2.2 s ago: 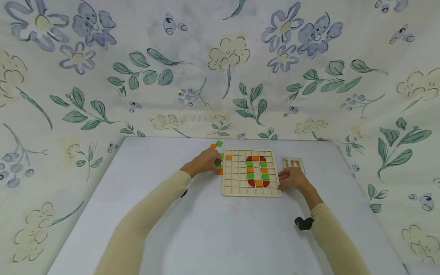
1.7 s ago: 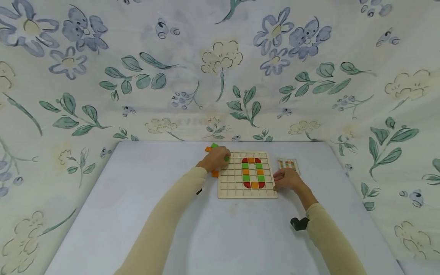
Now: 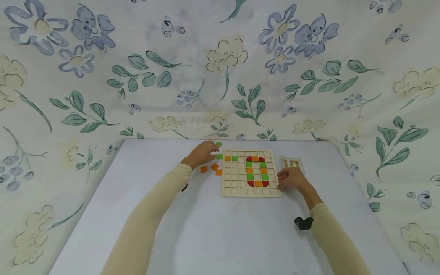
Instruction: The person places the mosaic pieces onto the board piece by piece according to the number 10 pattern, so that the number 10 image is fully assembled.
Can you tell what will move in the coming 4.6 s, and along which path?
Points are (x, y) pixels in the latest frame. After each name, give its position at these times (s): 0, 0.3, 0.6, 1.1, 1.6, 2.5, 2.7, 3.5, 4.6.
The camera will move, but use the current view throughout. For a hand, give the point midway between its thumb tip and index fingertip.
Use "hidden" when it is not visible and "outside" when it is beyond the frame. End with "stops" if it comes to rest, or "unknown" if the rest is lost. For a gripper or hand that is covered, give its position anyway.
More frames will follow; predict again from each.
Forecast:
orange square tile: (203, 169) (204, 169) (204, 169) (204, 168) (221, 162) (235, 164) stops
green square tile: (219, 156) (219, 156) (219, 156) (219, 156) hidden hidden hidden (220, 155) (208, 164)
left hand: (207, 155) (199, 165) (194, 169) (196, 169) (212, 161) (226, 163) (225, 163) (212, 155) (201, 166)

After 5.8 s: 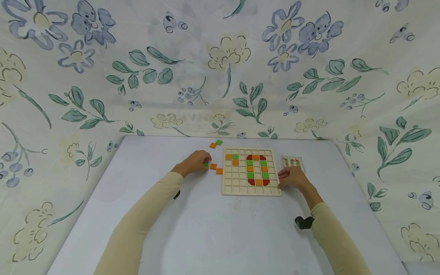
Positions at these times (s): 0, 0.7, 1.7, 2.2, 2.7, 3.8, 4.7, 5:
green square tile: (206, 164) (227, 164) (236, 168) stops
orange square tile: (213, 166) hidden hidden hidden (214, 167) (233, 173) stops
left hand: (198, 164) (220, 164) (226, 164) (208, 162) (205, 167) (223, 173) (226, 177) (222, 169)

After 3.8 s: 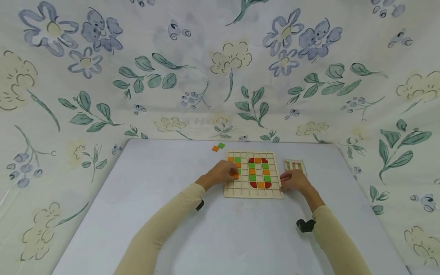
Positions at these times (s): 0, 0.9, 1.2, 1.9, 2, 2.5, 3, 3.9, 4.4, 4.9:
orange square tile: hidden hidden hidden (223, 172) (222, 172) (227, 180) (230, 184) stops
green square tile: (221, 145) (221, 145) (221, 145) (221, 145) (221, 145) (221, 145) (221, 145) (221, 145) (224, 144) (220, 156)
left hand: (226, 175) (228, 179) (224, 171) (213, 173) (212, 173) (219, 179) (222, 183) (214, 153) (213, 146) (209, 160)

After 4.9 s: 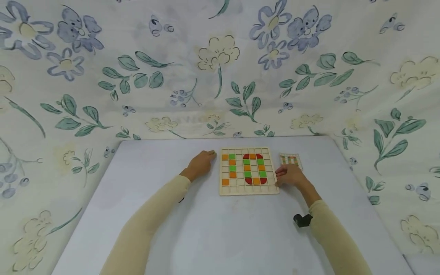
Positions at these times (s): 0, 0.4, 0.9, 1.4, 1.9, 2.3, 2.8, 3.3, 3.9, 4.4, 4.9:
green square tile: (214, 154) (212, 168) (214, 164) (230, 178) (233, 180) (233, 182) (232, 182) (232, 182) (232, 182) hidden hidden
orange square tile: (209, 147) (209, 147) (209, 147) (209, 147) (209, 147) (209, 147) (207, 157) (206, 167) (216, 168) (238, 178) (240, 182)
left hand: (202, 158) (204, 170) (205, 165) (221, 174) (226, 176) (226, 181) (207, 166) (197, 166) (208, 166) (230, 175) (234, 179)

